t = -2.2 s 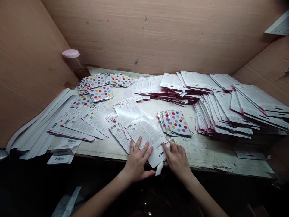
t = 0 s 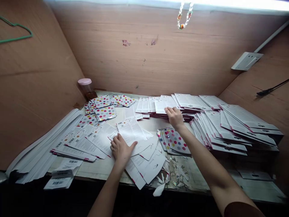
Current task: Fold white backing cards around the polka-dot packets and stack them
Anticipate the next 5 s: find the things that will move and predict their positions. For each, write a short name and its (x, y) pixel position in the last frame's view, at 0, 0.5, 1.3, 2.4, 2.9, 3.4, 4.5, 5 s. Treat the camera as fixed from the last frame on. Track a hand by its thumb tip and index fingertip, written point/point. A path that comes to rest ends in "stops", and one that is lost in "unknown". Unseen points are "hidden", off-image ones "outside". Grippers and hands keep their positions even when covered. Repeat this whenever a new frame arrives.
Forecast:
white backing card: (165, 106) (171, 102) stops
white backing card: (133, 134) (132, 132) (137, 172) (125, 159) (132, 157) (141, 164) (142, 156) (142, 152)
polka-dot foil packet: (178, 141) (178, 141) (178, 141) (174, 141) (166, 170) hidden hidden hidden
right hand: (171, 112)/(167, 109) (154, 142)/(150, 139) (155, 169)/(144, 164) (180, 151)/(173, 141) (157, 188)/(147, 171) (150, 190)/(147, 171) (152, 183)/(151, 189) (152, 167)/(151, 171)

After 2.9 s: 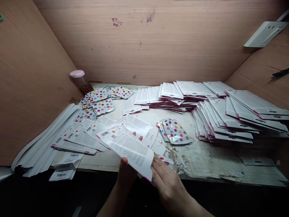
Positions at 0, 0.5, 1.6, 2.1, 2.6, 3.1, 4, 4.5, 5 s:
white backing card: (129, 151) (139, 157) (142, 148) (141, 144) (140, 145) (156, 104) (172, 91) stops
white backing card: (138, 128) (138, 128) (138, 128) (138, 128) (138, 128) (138, 128) (122, 130) (128, 135) (124, 145)
left hand: (119, 152)/(136, 136) (131, 150)/(146, 145) (144, 177)/(144, 155) (139, 163)/(141, 163) (139, 161)/(130, 153) (129, 139)/(117, 133) (119, 139)/(117, 139) (136, 160)/(125, 146) (114, 154)/(126, 128)
right hand: (155, 179)/(144, 164) (148, 180)/(145, 163) (152, 173)/(151, 177) (152, 157)/(151, 161) (151, 153)/(150, 153) (166, 117)/(160, 110) (145, 147)/(141, 144) (150, 147)/(147, 146) (164, 148)/(158, 149)

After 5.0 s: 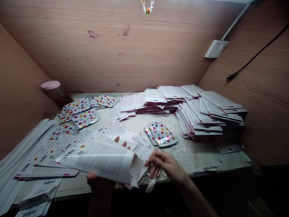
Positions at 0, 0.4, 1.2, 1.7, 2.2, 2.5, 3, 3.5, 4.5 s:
white backing card: (104, 160) (112, 159) (107, 159) (117, 152) (129, 152) (134, 155) (128, 152) (129, 153) (131, 154)
polka-dot foil packet: (163, 134) (163, 134) (148, 158) hidden hidden hidden hidden hidden hidden
left hand: (96, 171)/(111, 139) (87, 164)/(109, 140) (98, 167)/(117, 139) (116, 167)/(128, 149) (125, 167)/(141, 155) (125, 157)/(128, 149) (136, 184)/(136, 165) (136, 184)/(135, 165) (132, 187)/(135, 181)
right hand: (150, 153)/(146, 156) (157, 137)/(159, 127) (141, 176)/(129, 163) (136, 170)/(129, 157) (132, 162)/(127, 159) (139, 187)/(130, 179) (144, 160)/(142, 160) (142, 160)/(142, 163) (147, 190)/(145, 184)

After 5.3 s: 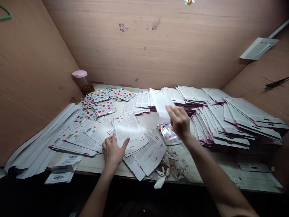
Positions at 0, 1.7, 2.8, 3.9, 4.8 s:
white backing card: (163, 104) (171, 96) stops
white backing card: (130, 133) (132, 167) (119, 152) (139, 159) (143, 150)
polka-dot foil packet: (170, 134) (170, 134) (153, 173) hidden hidden
left hand: (128, 140)/(117, 136) (138, 166)/(139, 144) (98, 149)/(121, 133) (131, 149)/(140, 142) (146, 183)/(148, 161)
right hand: (170, 116)/(164, 109) (157, 171)/(136, 165) (167, 182)/(150, 169) unknown

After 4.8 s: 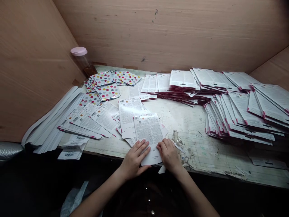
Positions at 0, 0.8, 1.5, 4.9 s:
white backing card: (149, 137) (149, 134) (183, 73) hidden
bunch of polka-dot packets: (103, 85) (103, 85) (103, 85) (92, 83)
left hand: (150, 167)/(152, 147) (143, 155)/(149, 149) (137, 126)/(121, 118) unknown
right hand: (159, 144)/(158, 147) (158, 150)/(156, 148) (195, 91)/(190, 85) (100, 81)/(91, 78)

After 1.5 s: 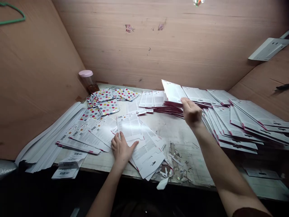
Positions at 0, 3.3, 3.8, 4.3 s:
white backing card: (131, 130) hidden hidden (157, 157)
bunch of polka-dot packets: (103, 101) (93, 99) (147, 109) (180, 129)
right hand: (185, 107)/(180, 102) (102, 98)/(94, 95) (167, 117)/(159, 105) (197, 140)/(191, 127)

